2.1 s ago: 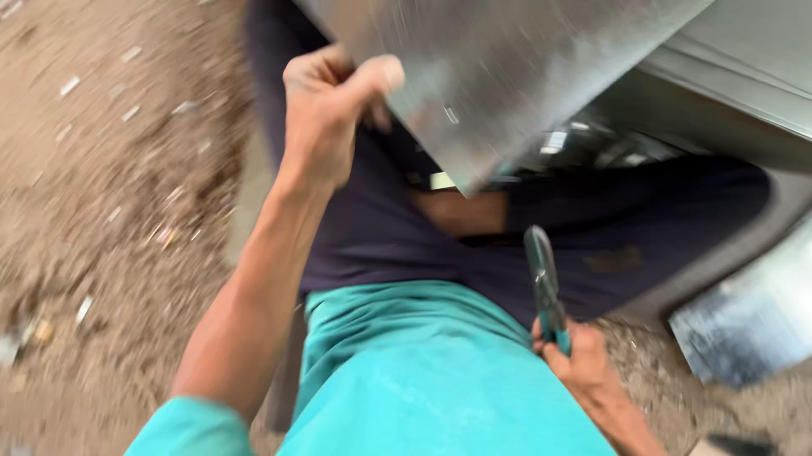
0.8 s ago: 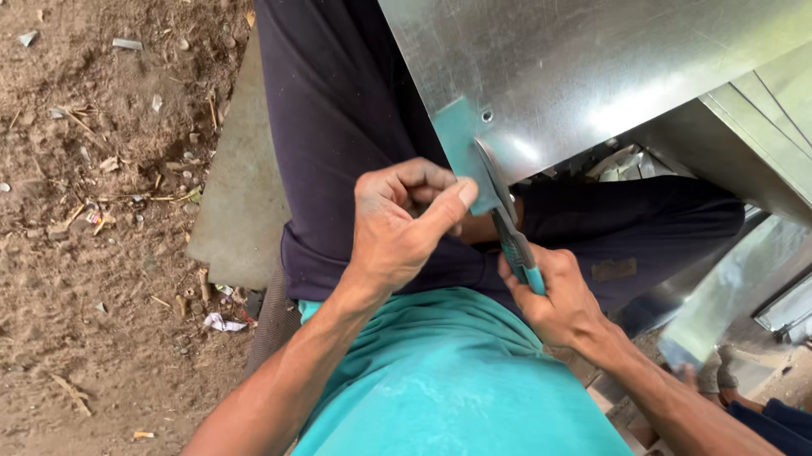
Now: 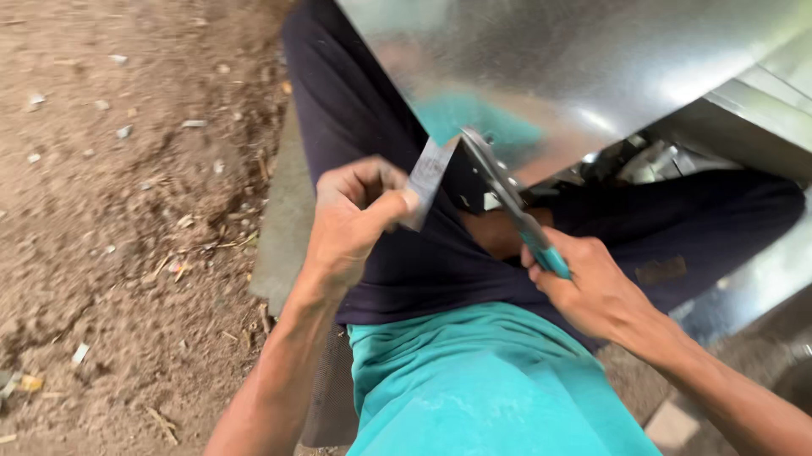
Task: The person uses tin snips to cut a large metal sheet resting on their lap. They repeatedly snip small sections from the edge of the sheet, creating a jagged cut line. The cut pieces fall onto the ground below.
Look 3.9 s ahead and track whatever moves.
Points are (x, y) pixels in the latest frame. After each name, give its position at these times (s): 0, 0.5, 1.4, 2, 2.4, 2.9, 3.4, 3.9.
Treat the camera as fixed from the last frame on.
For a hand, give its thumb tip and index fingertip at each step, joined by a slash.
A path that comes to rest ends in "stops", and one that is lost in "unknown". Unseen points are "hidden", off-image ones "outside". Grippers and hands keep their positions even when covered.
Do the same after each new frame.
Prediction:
teal-handled tin snips: (518, 213) (624, 196) (653, 151) (623, 261) (616, 254) (614, 246) (574, 207) (551, 143)
large shiny metal sheet: (546, 63) (561, 61) (595, 75) (718, 105) (727, 122) (643, 93) (480, 74) (458, 73)
left hand: (427, 193)/(421, 195) (495, 190)/(494, 152) (532, 108)/(525, 145) (718, 198)/(707, 195) (726, 205)/(713, 201) (677, 195)/(665, 190) (478, 160)/(455, 141) (451, 135)/(460, 118)
right hand: (541, 279)/(529, 266) (665, 255)/(633, 230) (713, 196)/(687, 187) (606, 315)/(596, 258) (594, 300)/(585, 277) (579, 281)/(572, 275) (603, 273)/(572, 241) (603, 205)/(575, 186)

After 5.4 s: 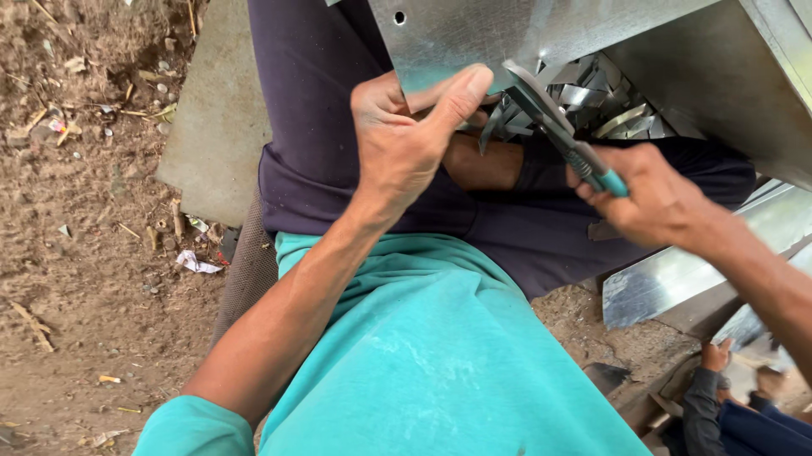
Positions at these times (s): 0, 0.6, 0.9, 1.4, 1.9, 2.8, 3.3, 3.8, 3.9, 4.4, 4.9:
teal-handled tin snips: (563, 133) (502, 153) (553, 136) (486, 163) (497, 278) stops
large shiny metal sheet: (507, 32) (476, 34) (499, 31) (518, 23) outside outside outside outside outside outside (699, 81)
small brown notched metal template: (601, 231) (601, 231) (601, 231) (601, 231) (601, 231) (601, 231) (601, 231) (601, 231) (601, 231) (536, 232) (655, 287)
left hand: (476, 84)/(479, 70) (488, 86)/(489, 76) (459, 92)/(462, 91) (433, 74)/(433, 73) (498, 124)/(492, 98) outside outside outside outside (628, 169)/(716, 180) (630, 199)/(697, 227)
right hand: (601, 191)/(586, 184) (486, 242)/(473, 221) (565, 214)/(549, 197) (503, 237)/(488, 225) (531, 294)/(543, 267) outside outside (783, 33)/outside (686, 88)/(766, 51) (563, 259)/(577, 234) (681, 303)/(681, 298)

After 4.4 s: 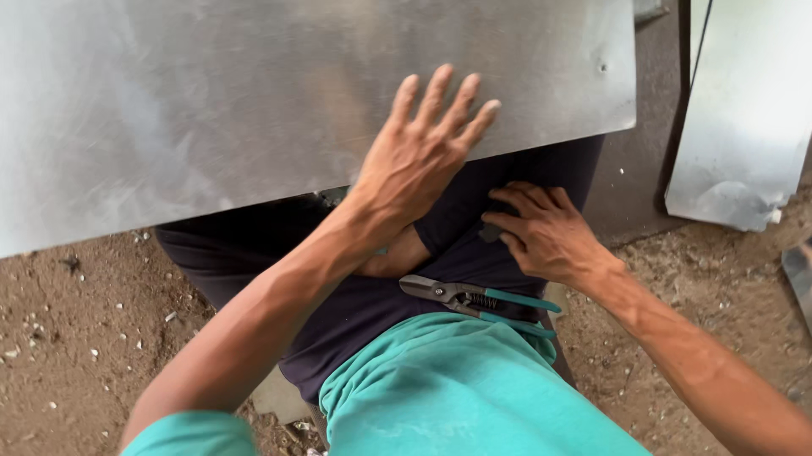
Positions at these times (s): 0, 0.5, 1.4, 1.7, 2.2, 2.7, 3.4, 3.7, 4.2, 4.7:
teal-handled tin snips: (472, 299) (472, 299) (472, 299) (472, 299) (472, 299) (472, 299) (461, 248) (409, 249) (436, 227) (491, 257)
large shiny metal sheet: (304, 95) (383, 96) (387, 115) (395, 119) (384, 132) (355, 145) (274, 230) (270, 233) (276, 230) (326, 178)
small brown notched metal template: (492, 231) (649, 164) (691, 167) (649, 162) (619, 165) (543, 192) stops
left hand: (441, 157)/(490, 101) (483, 161)/(555, 120) (483, 167)/(545, 127) (482, 165)/(545, 130) (487, 169)/(547, 132) (474, 137)/(480, 142) (291, 288)/(291, 268) (289, 292)/(310, 271) (263, 286)/(278, 280) (434, 193)/(438, 182)
right hand: (512, 237)/(493, 213) (629, 178)/(635, 170) (668, 168)/(662, 167) (647, 170)/(639, 157) (611, 177)/(613, 176) (540, 309)/(542, 260) (504, 309)/(476, 288) (453, 302)/(431, 283) (484, 267)/(485, 262) (488, 338)/(461, 295)

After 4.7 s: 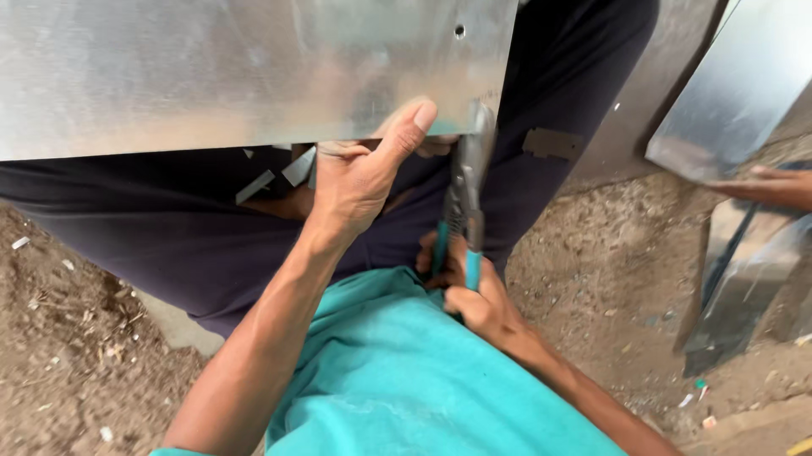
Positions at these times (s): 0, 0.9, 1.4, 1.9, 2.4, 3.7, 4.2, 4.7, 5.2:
teal-handled tin snips: (466, 203) (458, 192) (452, 175) (500, 174) (479, 139) (347, 153) (339, 154) (443, 180) (474, 178)
large shiny metal sheet: (260, 73) (272, 91) (239, 80) outside outside (164, 54) (164, 49) (153, 45) (91, 20)
left hand: (422, 122)/(426, 105) (422, 150)/(425, 134) (404, 158)/(412, 151) (433, 86)/(435, 75) (481, 68)/(479, 53) (202, 172)/(167, 132) (221, 179)/(203, 138) (210, 173)/(214, 157) (272, 107)/(280, 103)
right hand: (455, 298)/(426, 243) (426, 253)/(415, 241) (419, 240)/(410, 227) (457, 251)/(437, 197) (421, 225)/(405, 192) (414, 194)/(382, 168) (407, 186)/(401, 181) (492, 226)/(487, 227) (501, 235)/(497, 232)

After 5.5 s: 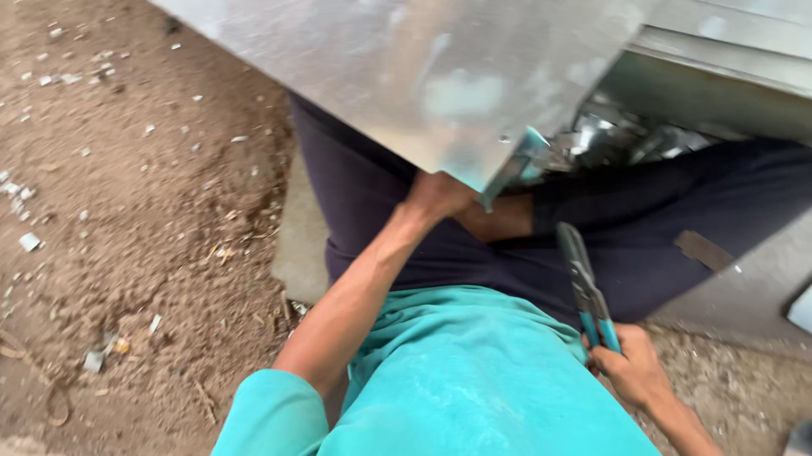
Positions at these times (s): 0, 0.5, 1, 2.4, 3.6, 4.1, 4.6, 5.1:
teal-handled tin snips: (586, 289) (670, 316) (638, 253) (626, 242) (673, 258) (645, 228) (644, 353) (590, 228)
large shiny metal sheet: (431, 70) (453, 57) (592, 72) (581, 76) (582, 86) (560, 85) (566, 82) (484, 86)
left hand: (499, 161)/(491, 144) (462, 153)/(467, 144) (656, 166)/(670, 168) (653, 168)/(652, 161) (658, 173)/(657, 162) (660, 175)/(651, 171) (526, 142)/(527, 139) (520, 124)/(532, 127)
right hand: (595, 349)/(588, 349) (625, 351)/(613, 344) (606, 316)/(589, 288) (577, 305)/(568, 268) (659, 334)/(641, 307) (585, 285)/(579, 273) (613, 379)/(607, 367) (592, 304)/(568, 278)

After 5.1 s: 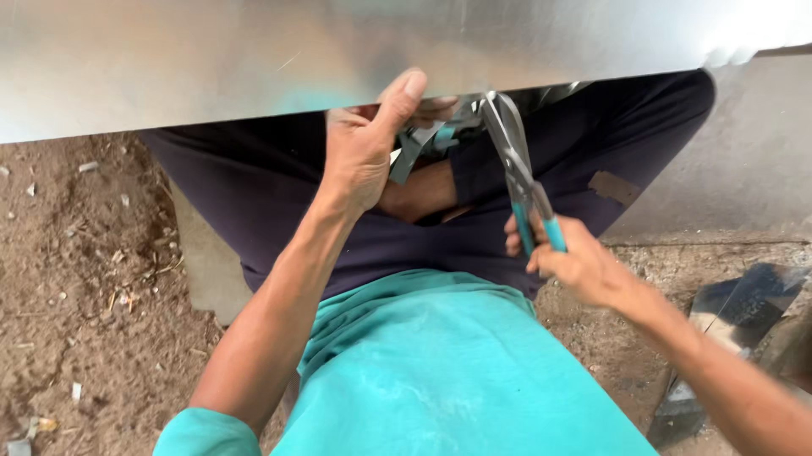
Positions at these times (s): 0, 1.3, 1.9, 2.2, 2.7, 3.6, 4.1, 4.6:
teal-handled tin snips: (523, 181) (525, 150) (563, 205) (575, 174) (406, 190) (391, 134) (341, 145) (460, 245)
large shiny metal sheet: (355, 53) (314, 36) (342, 7) (318, 32) (156, 104) (132, 97) (120, 111) (117, 94)
left hand: (417, 90)/(434, 86) (528, 83)/(523, 71) (480, 124)/(467, 87) outside/(50, 119) (202, 112)/(217, 96) (244, 103)/(256, 84) (302, 106)/(312, 82) (319, 81)/(329, 75)
right hand: (539, 262)/(512, 237) (467, 231)/(463, 225) (553, 268)/(545, 257) (537, 254)/(530, 241) (448, 261)/(421, 241) (425, 220)/(408, 196) (335, 233)/(333, 225) (508, 299)/(522, 283)

